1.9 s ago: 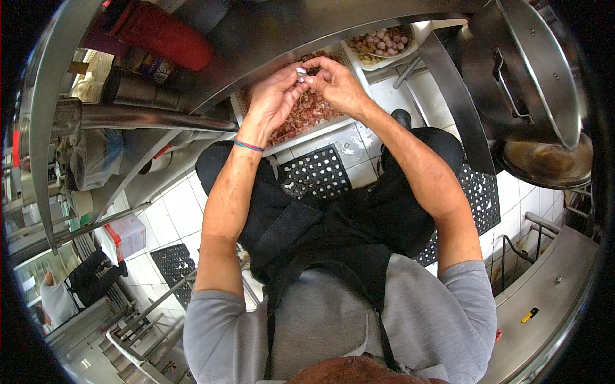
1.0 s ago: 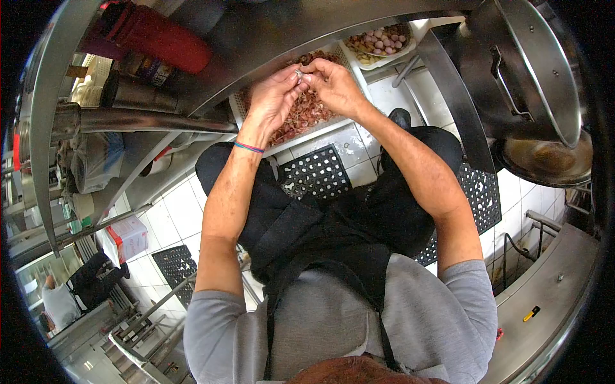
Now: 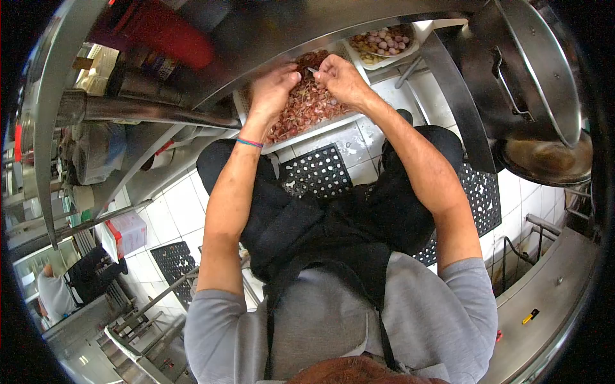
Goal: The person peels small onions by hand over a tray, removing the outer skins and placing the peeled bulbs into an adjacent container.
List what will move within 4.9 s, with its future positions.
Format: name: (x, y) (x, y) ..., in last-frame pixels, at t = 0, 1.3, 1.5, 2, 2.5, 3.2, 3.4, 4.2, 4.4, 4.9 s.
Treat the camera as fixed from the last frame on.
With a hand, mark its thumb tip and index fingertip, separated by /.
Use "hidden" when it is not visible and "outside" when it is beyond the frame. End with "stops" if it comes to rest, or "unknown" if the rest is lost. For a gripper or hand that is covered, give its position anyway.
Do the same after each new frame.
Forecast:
small metal paring knife: (318, 74) (395, 101) (391, 97) (397, 93) (393, 90) (391, 88) (343, 79) (322, 87) (316, 87) (314, 83)
left hand: (294, 73)/(298, 69) (323, 87)/(320, 81) (287, 110)/(285, 108) (286, 125)/(285, 121) (309, 113)/(308, 112) (313, 111)/(302, 110) (305, 98)/(301, 97) (292, 83)/(299, 80) (294, 82)/(300, 77) (304, 81)/(310, 77)
right hand: (316, 76)/(320, 68) (370, 106)/(368, 101) (362, 104)/(358, 99) (368, 84)/(366, 80) (360, 80)/(359, 78) (360, 77)/(357, 73) (349, 81)/(340, 74) (317, 88)/(313, 75) (310, 87)/(310, 76) (308, 83)/(309, 74)

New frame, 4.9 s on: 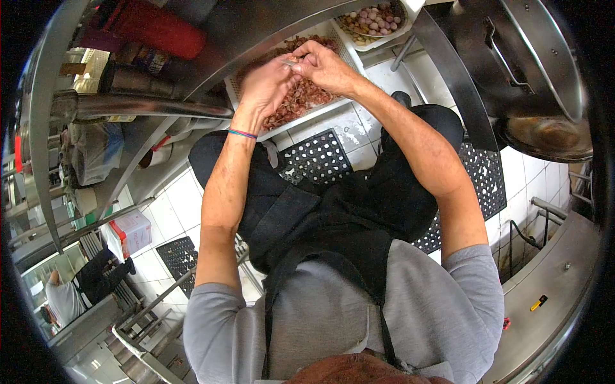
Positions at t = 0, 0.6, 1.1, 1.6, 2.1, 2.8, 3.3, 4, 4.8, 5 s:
small purplish onion: (291, 64) (290, 62) (287, 59) (292, 61) (290, 58) (293, 65) (295, 61) (292, 61) (286, 67) (279, 65)
small metal paring knife: (302, 65) (303, 64) (318, 69) (320, 75) (330, 66) (308, 68) (307, 63) stops
left hand: (290, 63)/(297, 59) (285, 58)/(296, 52) (281, 62)/(292, 53) (288, 61)/(298, 56) (284, 59)/(291, 55) (283, 64)/(291, 59) (291, 60)/(300, 54) (282, 59)/(291, 55) (289, 66)/(286, 61) (279, 64)/(280, 59)
right hand: (295, 65)/(296, 57) (298, 64)/(291, 59) (303, 54)/(297, 58) (305, 59)/(298, 60) (316, 50)/(309, 52) (303, 69)/(303, 58) (297, 64)/(299, 56) (296, 61)/(291, 57) (294, 64)/(293, 68) (286, 63)/(285, 64)

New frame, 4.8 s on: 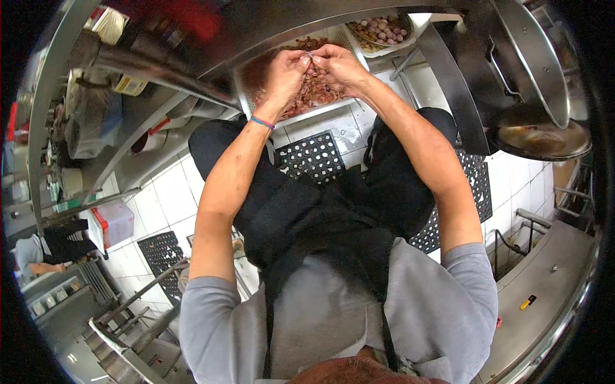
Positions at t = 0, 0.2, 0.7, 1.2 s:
small metal paring knife: (324, 55) (324, 54) (323, 54) (339, 69)
right hand: (315, 57)/(312, 60) (310, 53)/(307, 55) (321, 48)/(318, 50) (327, 54)/(323, 54)

